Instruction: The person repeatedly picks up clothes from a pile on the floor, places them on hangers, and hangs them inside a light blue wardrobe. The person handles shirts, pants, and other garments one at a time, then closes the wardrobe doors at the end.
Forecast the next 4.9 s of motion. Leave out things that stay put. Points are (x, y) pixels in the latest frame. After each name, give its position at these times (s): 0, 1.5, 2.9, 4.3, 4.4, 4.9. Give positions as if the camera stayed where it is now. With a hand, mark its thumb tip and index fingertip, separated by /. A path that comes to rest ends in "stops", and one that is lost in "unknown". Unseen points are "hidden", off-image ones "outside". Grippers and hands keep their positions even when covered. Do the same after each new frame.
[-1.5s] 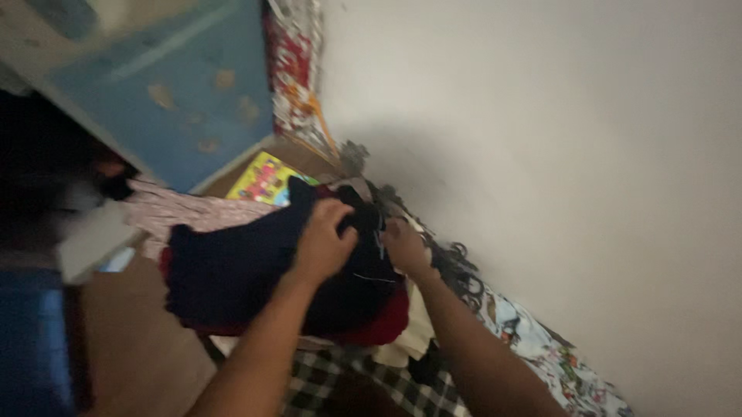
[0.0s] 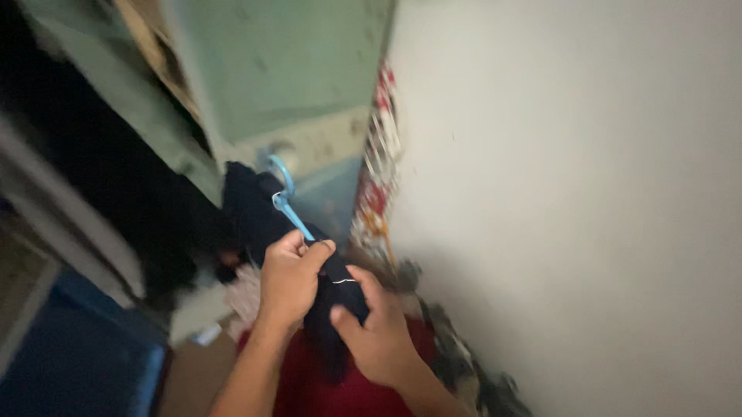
navy garment on light blue hanger: (319, 272) (155, 17) hidden hidden hidden outside
red garment on black hanger: (319, 388) (319, 388) (319, 388) (348, 346) (336, 339) (154, 317)
left hand: (332, 242)/(326, 256) outside (176, 206)/(156, 158) (408, 318)/(412, 320) (390, 294)/(397, 296) (219, 101)/(214, 114)
right hand: (339, 310)/(347, 269) outside (314, 211)/(315, 183) (407, 372)/(410, 345) (396, 366)/(397, 329) (251, 180)/(240, 131)

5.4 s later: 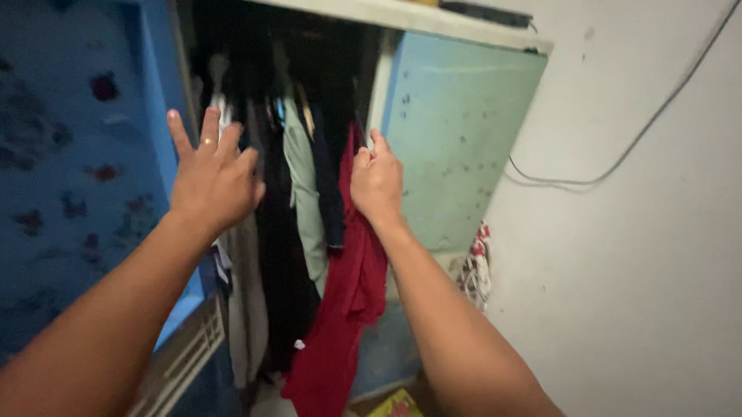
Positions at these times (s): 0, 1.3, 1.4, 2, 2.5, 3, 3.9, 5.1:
red garment on black hanger: (348, 284) (335, 239) (335, 239) (450, 370) stops
pink floral dress on blue hanger: outside outside outside outside outside outside outside (339, 293)
left hand: (259, 185)/(246, 161) (246, 182)/(229, 167) (244, 179)/(227, 167) (281, 232)/(274, 215) outside outside outside (216, 192)/(217, 174)
right hand: (365, 148)/(374, 128) (307, 134)/(317, 138) (303, 125)/(312, 129) (370, 251)/(379, 228) outside outside outside (383, 159)/(380, 161)

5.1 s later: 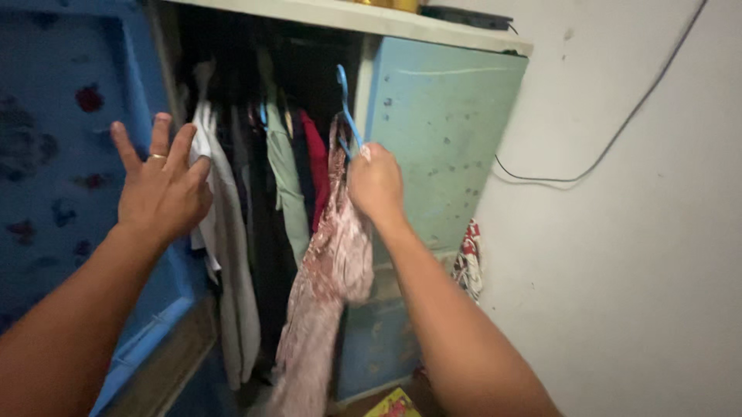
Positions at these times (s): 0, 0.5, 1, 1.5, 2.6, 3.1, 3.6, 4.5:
pink floral dress on blue hanger: (322, 284) (317, 252) (323, 245) (318, 239) (304, 270) (319, 240) stops
left hand: (200, 185)/(201, 168) (208, 189)/(200, 160) (207, 188)/(198, 162) (214, 192)/(204, 160) (197, 204)/(184, 165) outside outside outside
right hand: (362, 153)/(361, 155) (324, 113)/(322, 120) (325, 127)/(327, 133) (311, 145)/(296, 144) (292, 377)/(292, 372) outside outside outside

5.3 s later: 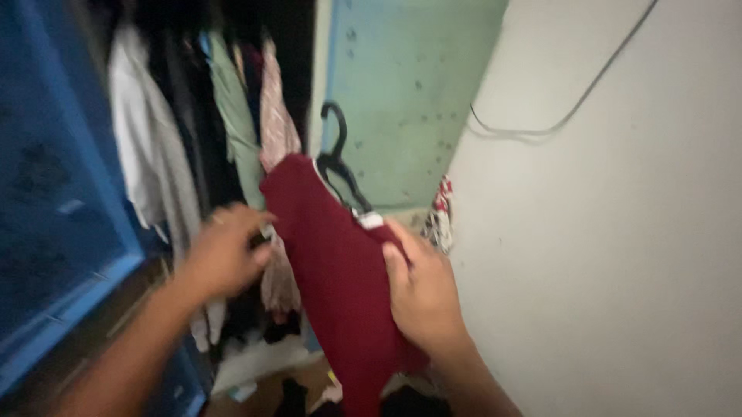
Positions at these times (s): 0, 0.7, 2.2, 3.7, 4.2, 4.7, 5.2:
maroon white-collared shirt on hanger: (342, 284) (310, 206) (287, 168) hidden hidden hidden (267, 127)
left hand: (268, 254)/(272, 220) (168, 129)/(152, 100) (165, 124)/(145, 110) outside outside outside outside
right hand: (393, 247)/(392, 224) (327, 50)/(332, 54) (263, 55)/(262, 47) outside outside outside outside

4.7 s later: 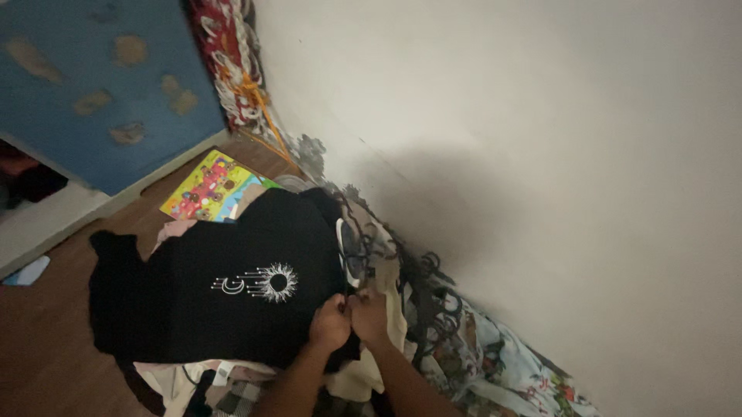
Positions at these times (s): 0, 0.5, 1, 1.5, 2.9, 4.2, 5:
black sun-print shirt on hanger: (243, 281) (164, 301) hidden hidden hidden hidden hidden
black white-collared shirt on hanger: hidden (281, 296) (281, 296) (281, 296) (281, 296) (281, 296) (251, 304)
left hand: (351, 306)/(346, 305) (256, 287)/(255, 290) unknown
right hand: (354, 299)/(357, 306) (310, 264)/(309, 258) outside unknown

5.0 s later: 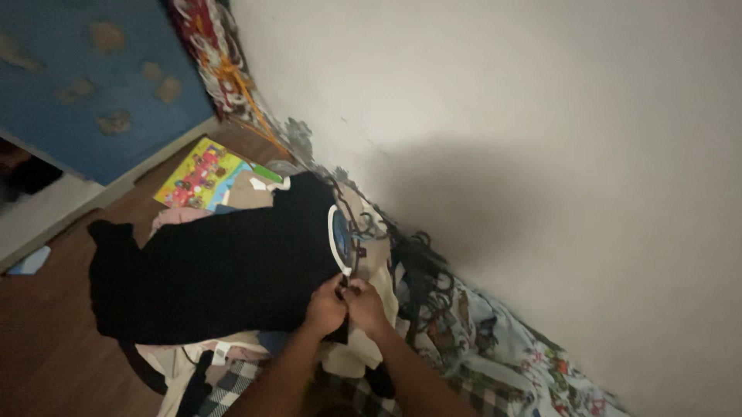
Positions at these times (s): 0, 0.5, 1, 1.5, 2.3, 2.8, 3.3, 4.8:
black white-collared shirt on hanger: (232, 272) (136, 253) hidden hidden hidden hidden hidden hidden
slate blue garment on hanger: (272, 342) (272, 342) (272, 342) (272, 342) hidden hidden hidden (255, 262)
left hand: (347, 290)/(341, 268) (271, 217)/(254, 189) unknown
right hand: (344, 289)/(343, 287) (251, 224)/(256, 200) unknown

